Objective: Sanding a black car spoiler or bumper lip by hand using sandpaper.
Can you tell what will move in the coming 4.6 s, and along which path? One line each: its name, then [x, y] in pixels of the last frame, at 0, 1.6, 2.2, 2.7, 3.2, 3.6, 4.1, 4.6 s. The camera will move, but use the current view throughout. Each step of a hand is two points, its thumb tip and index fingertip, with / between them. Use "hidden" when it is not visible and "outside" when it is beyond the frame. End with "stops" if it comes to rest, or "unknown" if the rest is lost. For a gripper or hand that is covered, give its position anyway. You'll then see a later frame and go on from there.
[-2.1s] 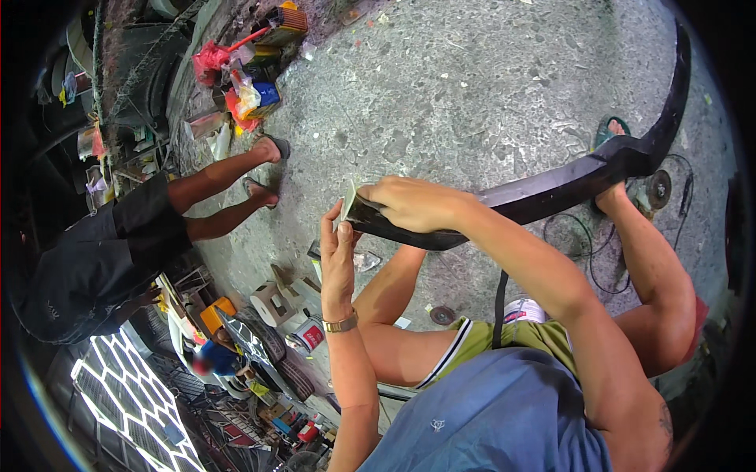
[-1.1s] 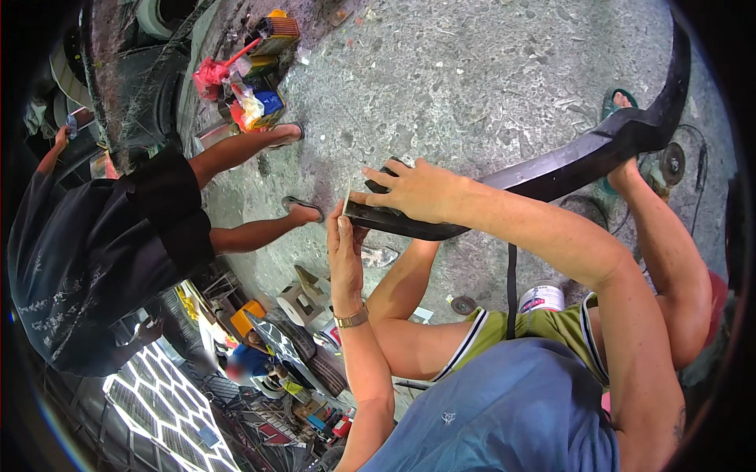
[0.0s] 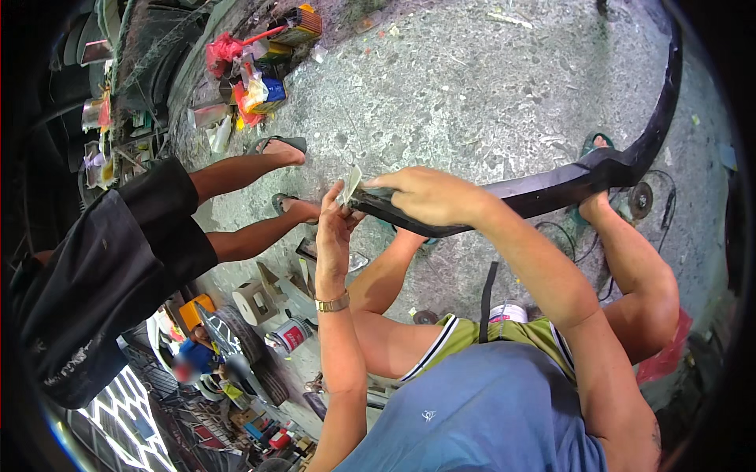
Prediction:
black car bumper lip: [549, 190] [554, 208] [546, 192] [544, 190] [550, 190] [550, 189] [512, 214] [519, 236]
folded dark sandpaper: [380, 192] [402, 203] [437, 247] [412, 228] [405, 186] [435, 171] [461, 159] [354, 177]
left hand: [334, 202]/[341, 181] [342, 196]/[349, 175] [317, 202]/[345, 190] [304, 200]/[339, 188] [323, 202]/[340, 201] [342, 195]/[353, 197] [367, 201]/[372, 188] [420, 197]/[408, 182]
right hand: [395, 203]/[376, 197] [413, 222]/[391, 184] [438, 230]/[415, 193] [436, 227]/[401, 214] [423, 185]/[408, 177] [447, 178]/[447, 170] [461, 155]/[451, 149] [395, 199]/[360, 173]

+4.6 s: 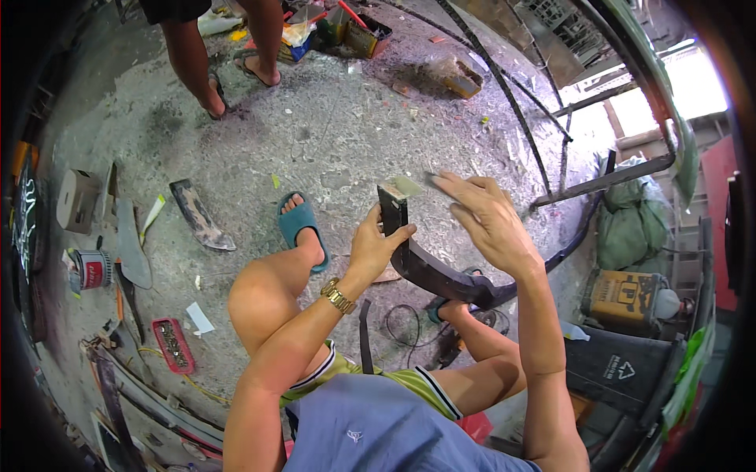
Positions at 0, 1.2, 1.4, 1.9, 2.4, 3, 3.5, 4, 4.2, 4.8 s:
black car bumper lip: [463, 287] [461, 291] [461, 289] [457, 270] [459, 262] [456, 267] [457, 271] [454, 281] [451, 287] [448, 287]
folded dark sandpaper: [439, 184] [367, 188] [379, 161] [408, 181] [370, 212] [396, 206] [395, 202] [413, 205] [425, 206] [402, 194]
left hand: [410, 227]/[395, 211] [416, 237]/[398, 219] [419, 243]/[400, 223] [421, 254]/[402, 227] [417, 268]/[397, 238] [421, 268]/[403, 238] [421, 267]/[403, 238] [427, 261]/[397, 238] [430, 263]/[397, 244] [437, 268]/[401, 248]
right hand: [457, 216]/[447, 186] [389, 200]/[395, 189] [379, 164]/[382, 171] [415, 176]/[408, 184] [388, 199]/[392, 210] [414, 219]/[393, 215] [407, 189]/[412, 204] [428, 231]/[435, 211] [425, 220]/[434, 198] [407, 212]/[422, 196]

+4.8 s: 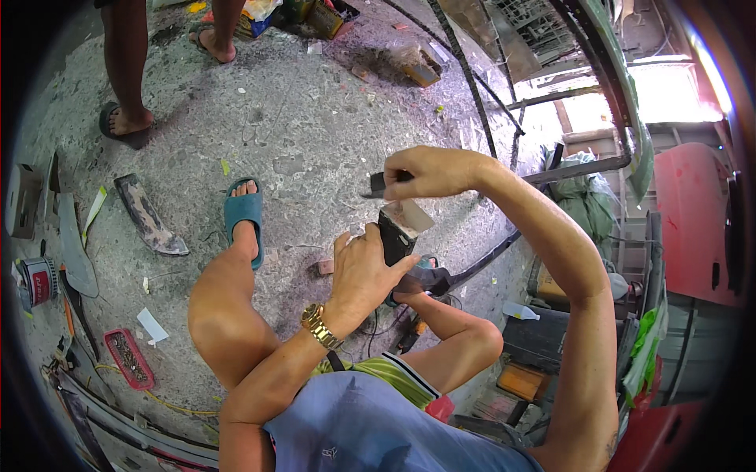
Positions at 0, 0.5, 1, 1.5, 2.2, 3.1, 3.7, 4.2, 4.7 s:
folded dark sandpaper: [383, 184] [389, 201] [387, 202] [389, 202] [390, 205] [390, 209] [392, 208] [389, 203] [387, 204]
right hand: [390, 203]/[401, 187] [378, 202]/[394, 204] [372, 198]/[393, 201] [378, 196]/[399, 201] [376, 198]/[394, 201] [385, 198]/[395, 199] [389, 196]/[400, 199] [378, 199]/[398, 200] [371, 203]/[394, 206]

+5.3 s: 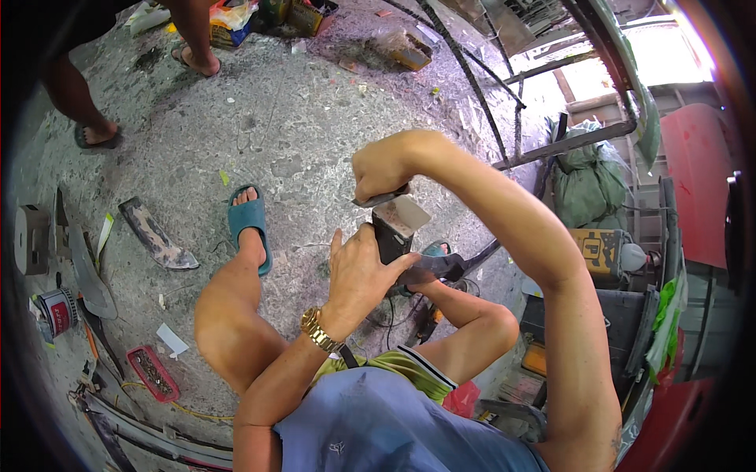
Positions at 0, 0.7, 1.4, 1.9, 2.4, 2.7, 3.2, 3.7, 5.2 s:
black car bumper lip: [439, 265] [439, 264] [439, 262] [444, 262] [438, 253] [441, 250] [443, 250] [442, 248] [468, 260]
folded dark sandpaper: [382, 197] [382, 199] [389, 202] [405, 166] [393, 202] [399, 200] [391, 204] [368, 222] [399, 232]
left hand: [415, 256]/[374, 239] [413, 255]/[374, 237] [413, 256]/[374, 236] [412, 258]/[373, 240] [416, 263]/[377, 243] [413, 263]/[377, 242] [414, 267]/[378, 243] [412, 264]/[381, 240] [389, 232]/[355, 199]
right hand: [365, 195]/[390, 194] [364, 198]/[387, 198] [368, 196]/[391, 195] [381, 176]/[403, 180] [386, 196]/[387, 207] [413, 197]/[390, 195] [408, 201]/[384, 203] [393, 210]/[371, 219] [412, 259]/[398, 236]

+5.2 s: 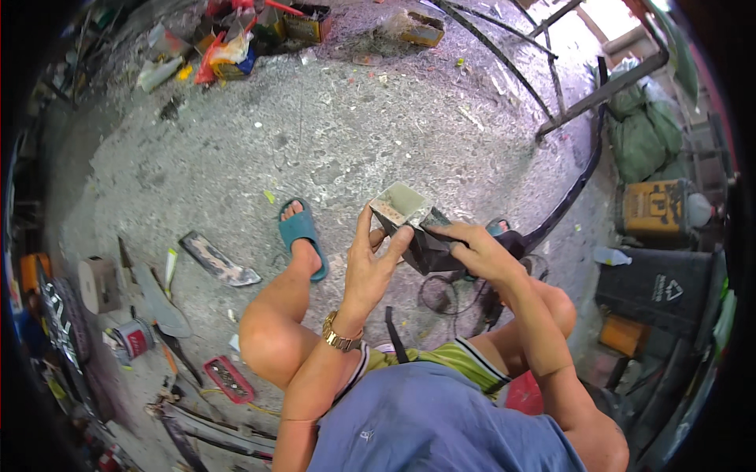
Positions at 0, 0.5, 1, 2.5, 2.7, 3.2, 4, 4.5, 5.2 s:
black car bumper lip: [506, 245] [483, 257] [486, 258] [477, 251] [474, 246] [473, 240] [506, 258] [495, 269] [494, 270]
folded dark sandpaper: [436, 223] [398, 215] [396, 214] hidden hidden [386, 277] [386, 277] hidden hidden
left hand: [409, 231]/[377, 201] [339, 181]/[345, 185] [347, 166]/[341, 166] [398, 172]/[392, 178] [398, 173]/[391, 183] [345, 187]/[349, 180] [431, 229]/[399, 189] [446, 244]/[382, 185] [449, 242]/[376, 178]
right hand: [449, 251]/[432, 228] [394, 262]/[401, 219] [394, 266]/[400, 222] [376, 251]/[372, 244] [378, 233]/[374, 228] [380, 222]/[384, 202] [427, 275]/[441, 233] [426, 208]/[424, 202] [427, 208]/[423, 203]

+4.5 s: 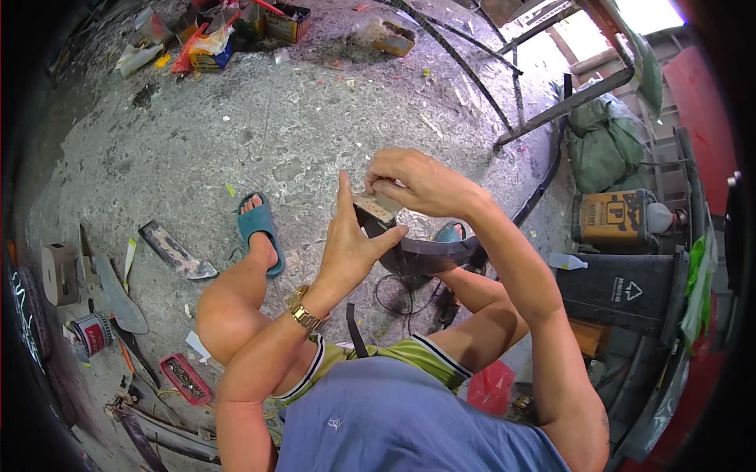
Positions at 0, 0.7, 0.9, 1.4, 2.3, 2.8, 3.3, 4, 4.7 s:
left hand: [401, 230]/[342, 173] [404, 227]/[337, 166] [407, 232]/[340, 167] [408, 231]/[341, 166] [410, 233]/[341, 165] [411, 232]/[342, 161] [416, 236]/[346, 162] [412, 234]/[344, 161] [409, 233]/[340, 158]
right hand: [383, 192]/[381, 187] [384, 193]/[381, 189] [384, 192]/[382, 187] [382, 201]/[384, 196] [388, 194]/[386, 190] [399, 179]/[411, 177] [378, 163]/[381, 164] [392, 199]/[390, 195] [392, 201]/[389, 198]

